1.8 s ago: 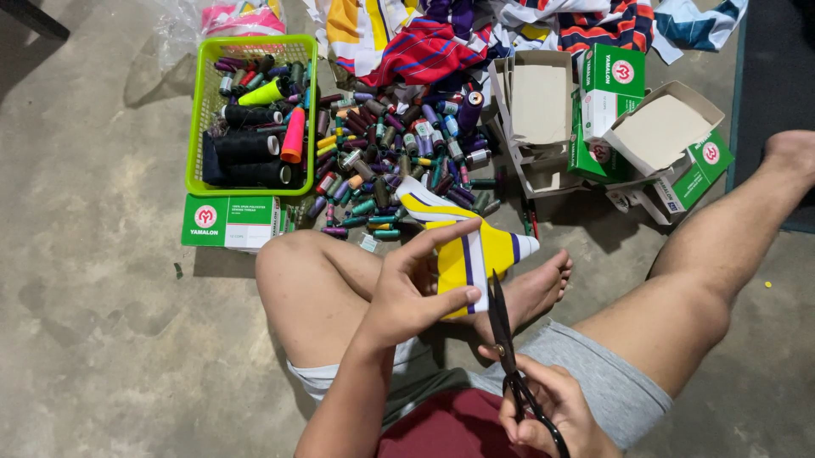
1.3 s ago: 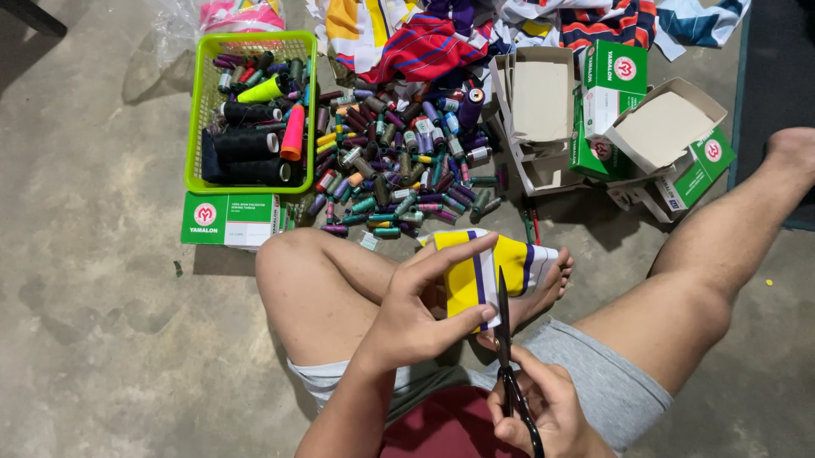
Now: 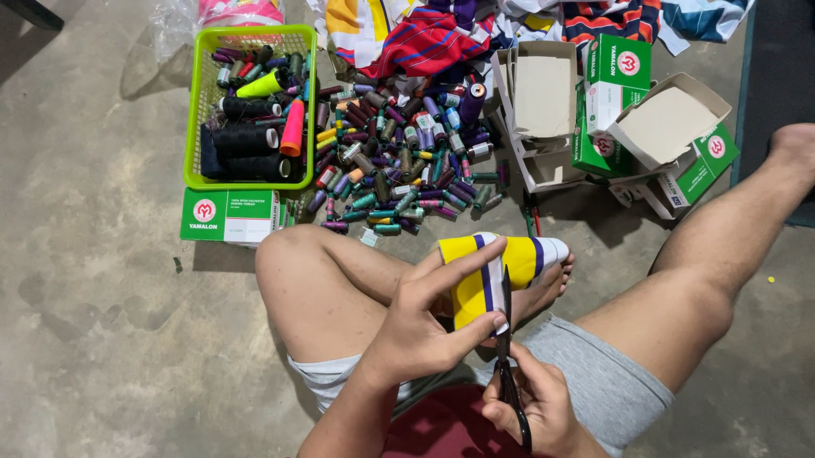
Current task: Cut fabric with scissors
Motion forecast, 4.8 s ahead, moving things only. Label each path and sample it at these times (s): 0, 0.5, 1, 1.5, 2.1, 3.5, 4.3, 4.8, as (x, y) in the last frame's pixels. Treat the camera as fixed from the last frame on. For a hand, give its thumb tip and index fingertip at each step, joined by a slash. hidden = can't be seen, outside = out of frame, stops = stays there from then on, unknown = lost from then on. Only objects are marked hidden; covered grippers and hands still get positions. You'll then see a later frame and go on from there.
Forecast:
black scissors: (504, 355) (504, 353) (505, 351) (505, 349) (522, 343) (526, 258) (545, 265) (520, 348)
yellow, white and purple striped fabric piece: (494, 274) (493, 273) (493, 268) (494, 269) (470, 254) (440, 218) (451, 217) (461, 215)
left hand: (503, 313)/(498, 241) (502, 315)/(497, 242) (500, 314)/(497, 241) (502, 311)/(496, 240) (477, 298)/(463, 222) (462, 274)/(461, 242) (471, 260)/(472, 224) (478, 258)/(473, 208)
right hand: (483, 407)/(484, 340) (483, 406)/(492, 337) (481, 399)/(497, 335) (478, 392)/(499, 330) (489, 375)/(508, 350) (501, 285)/(513, 260) (524, 289)/(538, 256) (516, 394)/(499, 338)

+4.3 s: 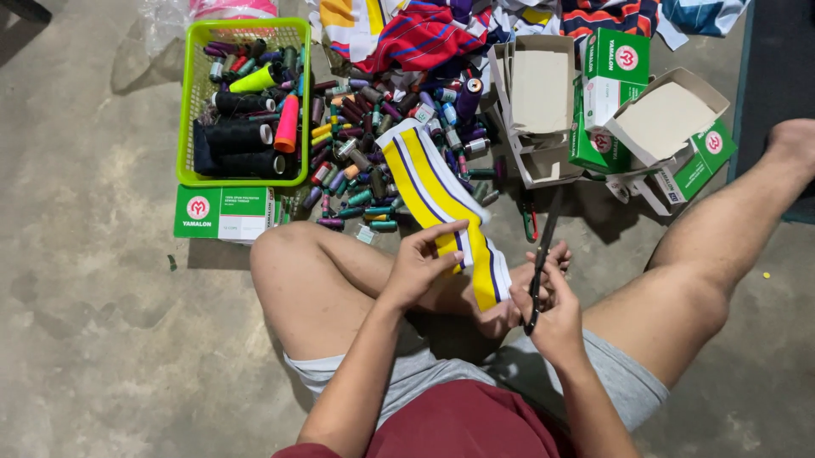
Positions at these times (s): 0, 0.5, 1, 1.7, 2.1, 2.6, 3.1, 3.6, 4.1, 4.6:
black scissors: (540, 262) (514, 346) (505, 345) (503, 340) (502, 345) (502, 343) (502, 342) (502, 338) (550, 266) (626, 198)
yellow, white and purple striped fabric piece: (446, 214) (454, 213) (464, 229) (483, 250) (488, 262) (491, 263) (490, 264) (490, 259) (472, 276) (457, 196)
left hand: (465, 258)/(466, 221) (472, 257)/(467, 206) (471, 265)/(468, 199) (494, 288)/(492, 218) (493, 292)/(498, 227) (494, 297)/(499, 229) (493, 297)/(498, 229) (492, 294)/(495, 225) (469, 310)/(480, 263) (454, 240)/(474, 214)
right hand: (519, 286)/(533, 252) (511, 392)/(494, 336) (505, 395)/(479, 341) (482, 386)/(483, 329) (479, 391)/(481, 334) (476, 383)/(483, 334) (474, 377)/(481, 335) (474, 378)/(483, 334) (502, 292)/(525, 267) (527, 239)/(574, 195)

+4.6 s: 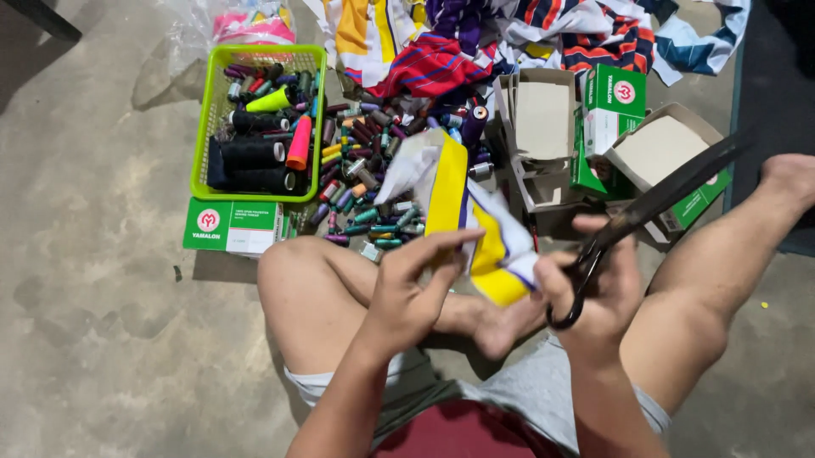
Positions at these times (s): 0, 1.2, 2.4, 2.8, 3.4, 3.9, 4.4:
black scissors: (627, 224) (622, 287) (521, 372) stops
yellow, white and purple striped fabric piece: (465, 216) (492, 245) (500, 258) (505, 272) (509, 274) (510, 276) (513, 281)
left hand: (462, 258)/(482, 234) (486, 278)/(495, 250) (509, 298)/(508, 226) (510, 308)/(513, 230) (516, 315)/(517, 234) (517, 320)/(519, 238) (520, 322)/(523, 243)
right hand: (531, 259)/(577, 219) (562, 312)/(590, 283) (510, 423)/(497, 358) (491, 412)/(496, 346) (492, 416)/(495, 347) (488, 416)/(508, 352) (485, 408)/(500, 350)

